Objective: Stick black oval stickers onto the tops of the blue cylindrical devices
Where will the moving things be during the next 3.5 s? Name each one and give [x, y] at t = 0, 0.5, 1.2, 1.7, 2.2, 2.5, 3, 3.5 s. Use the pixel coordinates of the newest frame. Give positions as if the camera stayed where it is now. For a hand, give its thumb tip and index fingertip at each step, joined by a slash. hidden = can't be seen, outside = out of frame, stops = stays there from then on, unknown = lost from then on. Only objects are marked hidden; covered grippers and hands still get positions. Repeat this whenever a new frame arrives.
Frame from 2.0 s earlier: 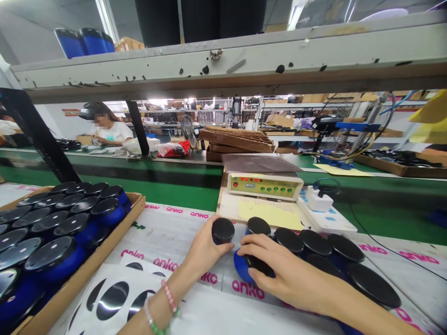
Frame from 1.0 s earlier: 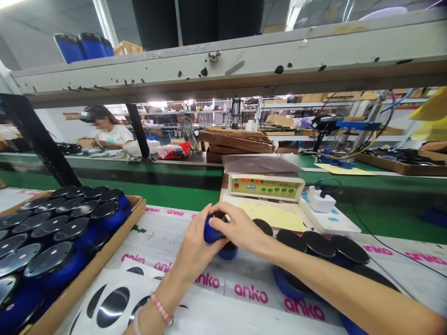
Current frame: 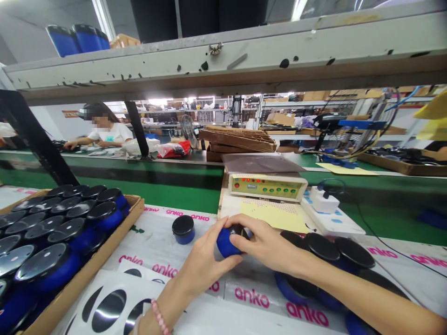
blue cylindrical device with black top: [230, 240] [188, 245] [184, 254] stops
blue cylindrical device with black top: [295, 285] [295, 285] [295, 285] [287, 282] [306, 298] stops
blue cylindrical device with black top: [331, 275] [331, 275] [351, 286] [401, 306] [401, 306] [401, 306] [353, 297] [378, 311]
blue cylindrical device with black top: [390, 302] [390, 302] [390, 302] [390, 302] [388, 334] outside [370, 324] [371, 317]
blue cylindrical device with black top: [293, 245] [293, 245] [293, 245] [293, 245] [286, 241] [282, 237] [279, 234] [279, 234]
left hand: [239, 257]/[228, 217] [174, 201]/[186, 208] [249, 245]/[258, 228] [253, 247]/[266, 226] [289, 260]/[293, 239] [303, 253]/[300, 236] [307, 292]/[305, 259] [327, 305]/[316, 274]
right hand: [233, 235]/[223, 227] [184, 259]/[184, 243] [339, 300]/[301, 253] [276, 310]/[268, 255] [336, 316]/[330, 266] [318, 298]/[304, 264] [317, 304]/[313, 271] [341, 327]/[324, 272]

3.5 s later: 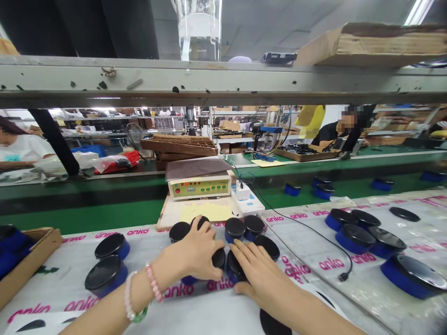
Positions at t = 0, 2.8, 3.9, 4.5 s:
blue cylindrical device with black top: hidden [272, 182] [248, 253] [256, 255]
gray cable with metal plug: hidden hidden [275, 247] [275, 261]
left hand: [224, 269]/[223, 249] [237, 207]/[242, 207] [238, 226]/[247, 228] [272, 291]/[261, 229]
right hand: [238, 282]/[232, 246] [267, 185]/[264, 177] [286, 254]/[279, 257] [271, 271]/[257, 270]

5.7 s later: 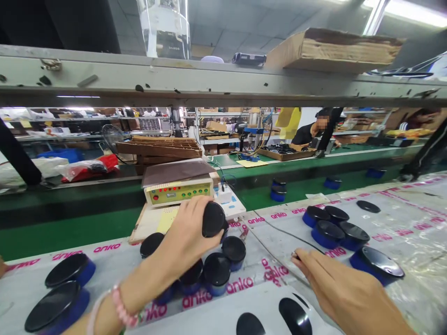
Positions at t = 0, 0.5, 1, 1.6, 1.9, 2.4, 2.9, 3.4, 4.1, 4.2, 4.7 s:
blue cylindrical device with black top: [152, 247] [152, 247] [152, 245] [136, 240] [131, 249] [105, 256] stops
blue cylindrical device with black top: [158, 279] [158, 279] [158, 279] [158, 279] [158, 279] [158, 279] [158, 279] [148, 273] [120, 307] stops
blue cylindrical device with black top: [191, 275] [191, 275] [191, 275] [191, 275] [191, 275] [191, 275] [191, 275] [191, 275] [180, 259] [176, 246] [115, 277]
blue cylindrical device with black top: [177, 236] [177, 236] [174, 237] [173, 239] [172, 239] [172, 240] [172, 240] [172, 240] [170, 241] [163, 249] [160, 249]
blue cylindrical device with black top: [214, 220] [243, 227] [240, 228] stops
black cable with plug: hidden hidden [179, 226] [127, 230] [118, 240] [89, 246] [185, 201] [191, 251] [170, 249] [173, 233] [147, 229]
gray cable with metal plug: [295, 255] [282, 234] hidden hidden hidden hidden hidden hidden hidden hidden hidden
left hand: [229, 237]/[230, 211] [252, 237]/[246, 222] [154, 258]/[158, 229] [146, 254]/[137, 222] [138, 265]/[133, 225] [80, 268]/[81, 256] [93, 259]/[100, 235] [158, 290]/[161, 251] [169, 256]/[176, 221] [174, 268]/[178, 218] [127, 283]/[125, 241]
right hand: [287, 273]/[279, 268] [281, 237]/[284, 245] [182, 239]/[186, 229] [132, 246]/[131, 232] [122, 254]/[135, 244] [89, 255]/[101, 244] [191, 206]/[193, 206] [198, 258]/[201, 255] [179, 257]/[184, 256] [177, 240]/[182, 241] [145, 244]/[153, 230]

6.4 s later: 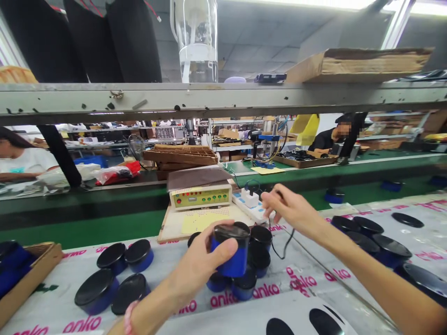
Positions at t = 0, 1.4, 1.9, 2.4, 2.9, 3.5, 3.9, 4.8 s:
blue cylindrical device with black top: [229, 249] [204, 262] [214, 268] [210, 273] [173, 275] [191, 291] stops
blue cylindrical device with black top: [244, 283] [244, 283] [244, 283] [244, 283] [244, 283] [216, 266] [200, 236] [150, 266]
black cable with plug: [271, 195] [230, 261] [240, 268] [231, 272] [235, 252] [214, 255] [212, 222] [165, 237]
left hand: [235, 235]/[233, 219] [223, 284]/[207, 230] [217, 298]/[249, 291] [209, 296]/[239, 295] [179, 289]/[181, 250] [202, 257]/[204, 232] [204, 259]/[204, 213] [129, 303]/[140, 266]
right hand: [258, 200]/[268, 206] [235, 270]/[244, 293] [238, 275]/[229, 283] [231, 283]/[227, 293] [227, 267]/[236, 273] [221, 274]/[218, 265] [205, 235]/[203, 227] [156, 257]/[163, 248]

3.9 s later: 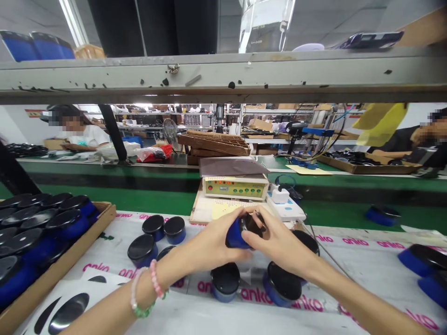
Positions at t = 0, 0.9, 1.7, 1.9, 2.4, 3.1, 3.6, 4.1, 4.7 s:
blue cylindrical device with black top: [226, 281] [226, 281] [232, 275] [253, 266] [252, 265] [258, 275] [248, 253] stops
blue cylindrical device with black top: [166, 255] [162, 264] [157, 255] stops
blue cylindrical device with black top: [241, 231] [185, 245] stops
blue cylindrical device with black top: [231, 235] [230, 238] [230, 238] [230, 238] [237, 233] [259, 234] stops
blue cylindrical device with black top: hidden hidden [376, 215] [376, 215] [376, 215] hidden hidden [313, 188] [287, 270]
black cable with plug: [257, 220] [201, 222] [378, 193] [345, 217] [290, 258] [285, 267] [321, 195] [335, 184] [316, 272]
left hand: [247, 256]/[248, 208] [167, 271]/[177, 242] [239, 303]/[241, 253] [260, 291]/[256, 244] [238, 244]/[248, 224] [271, 315]/[273, 260] [254, 243]/[248, 228] [263, 214]/[267, 214] [283, 249]/[285, 241]
right hand: [248, 232]/[246, 222] [193, 239]/[198, 232] [354, 165]/[343, 182] outside [315, 282]/[304, 274] [291, 290]/[292, 286] [310, 200]/[312, 196] [311, 188]/[312, 186] [326, 283]/[331, 310]

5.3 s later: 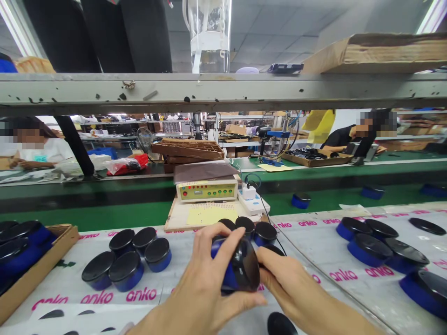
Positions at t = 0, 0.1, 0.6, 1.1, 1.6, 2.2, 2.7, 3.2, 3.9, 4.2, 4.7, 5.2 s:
blue cylindrical device with black top: [235, 263] [240, 264] [242, 267] [189, 235] [196, 260] stops
blue cylindrical device with black top: [301, 201] [301, 201] [301, 201] [301, 201] [301, 201] [290, 189] [244, 221] [228, 248] [242, 255] [243, 264] [237, 269] [190, 229]
black cable with plug: [259, 253] [264, 255] [267, 269] [287, 248] [263, 191] [298, 190] [290, 215] [256, 251] [269, 258] [268, 271] [256, 275] [287, 243]
left hand: [259, 297]/[244, 233] [254, 290]/[258, 250] [249, 291]/[269, 299] [200, 249]/[196, 219] [209, 233]/[205, 222] [233, 213]/[231, 212] [230, 206]/[256, 222] [233, 243]/[231, 224] [248, 278]/[270, 278] [248, 275]/[265, 288] [242, 293]/[252, 239] [205, 234]/[201, 214]
right hand: [260, 264]/[259, 281] [262, 267]/[257, 280] [268, 280]/[265, 295] [282, 257]/[286, 266] [257, 195]/[259, 193] [289, 189]/[292, 188] [278, 222]/[280, 233] [261, 257]/[273, 282] [269, 271]/[260, 283] [268, 281]/[260, 292] [255, 281]/[260, 297] [285, 257]/[287, 262]

